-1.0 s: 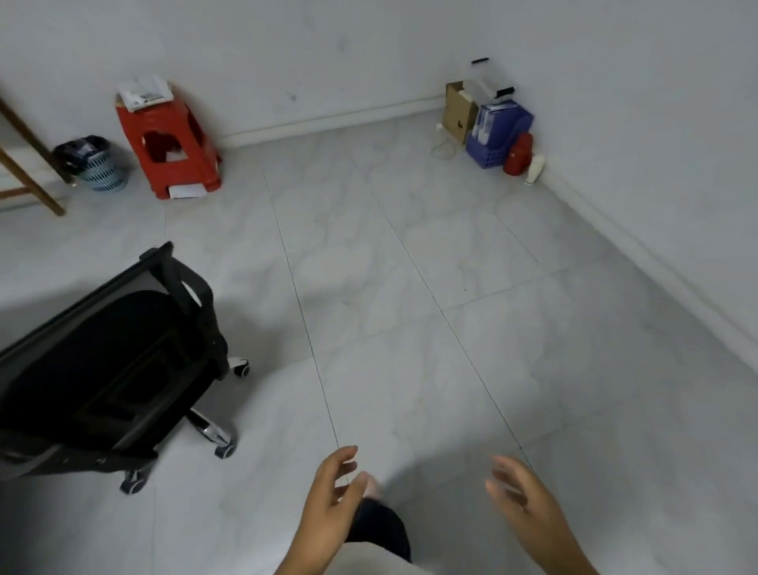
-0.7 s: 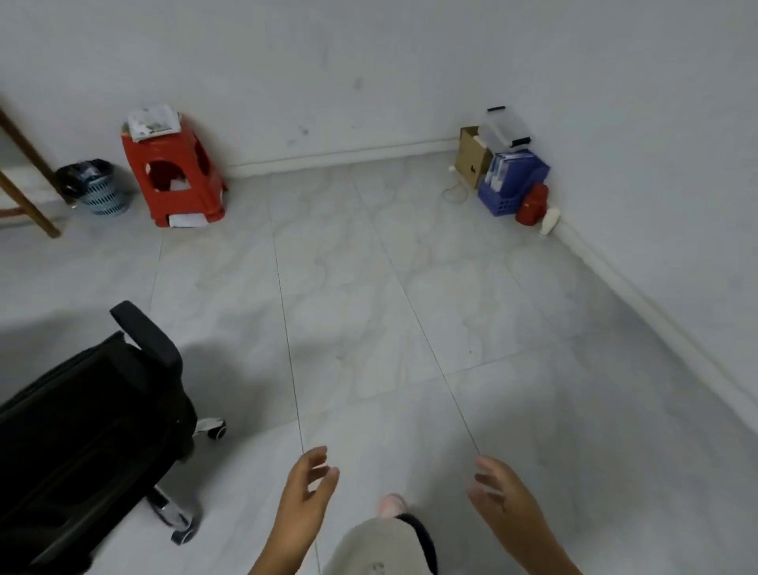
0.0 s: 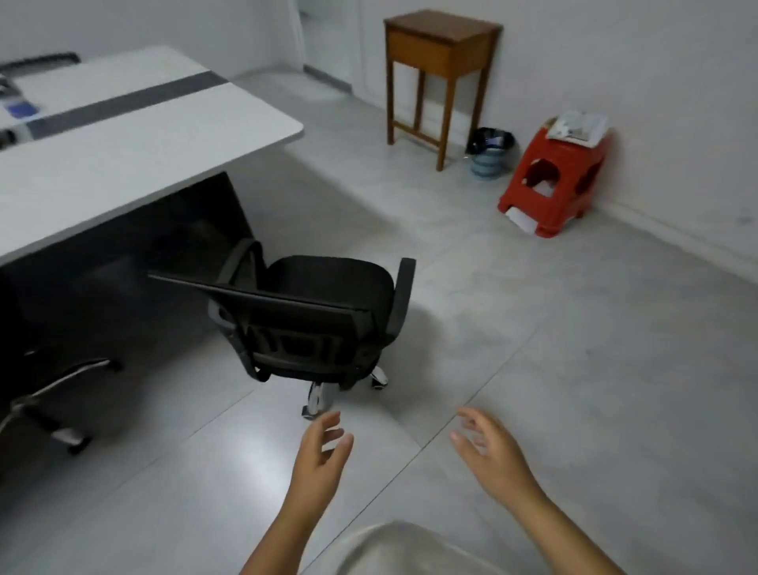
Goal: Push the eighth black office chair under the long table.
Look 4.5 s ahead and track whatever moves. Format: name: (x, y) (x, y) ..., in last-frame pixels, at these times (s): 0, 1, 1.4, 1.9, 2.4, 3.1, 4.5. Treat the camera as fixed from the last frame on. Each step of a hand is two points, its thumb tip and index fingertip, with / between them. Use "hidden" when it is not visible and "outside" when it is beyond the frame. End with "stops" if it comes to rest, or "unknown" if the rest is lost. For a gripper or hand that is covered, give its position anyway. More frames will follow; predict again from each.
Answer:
black mesh office chair: (314, 320) (323, 309) (322, 308) (285, 304) (257, 294) (178, 310) (189, 274)
left hand: (348, 433)/(346, 412) (262, 293)/(256, 302) (295, 272)/(284, 306) (259, 256)/(247, 287) (194, 251)/(176, 267) (89, 258)/(71, 274) (69, 192)/(56, 207)
right hand: (449, 436)/(449, 414) (341, 289)/(363, 288) (361, 263)/(381, 259) (312, 230)/(336, 233) (265, 236)/(284, 230) (174, 241)/(193, 232) (137, 181)/(165, 186)

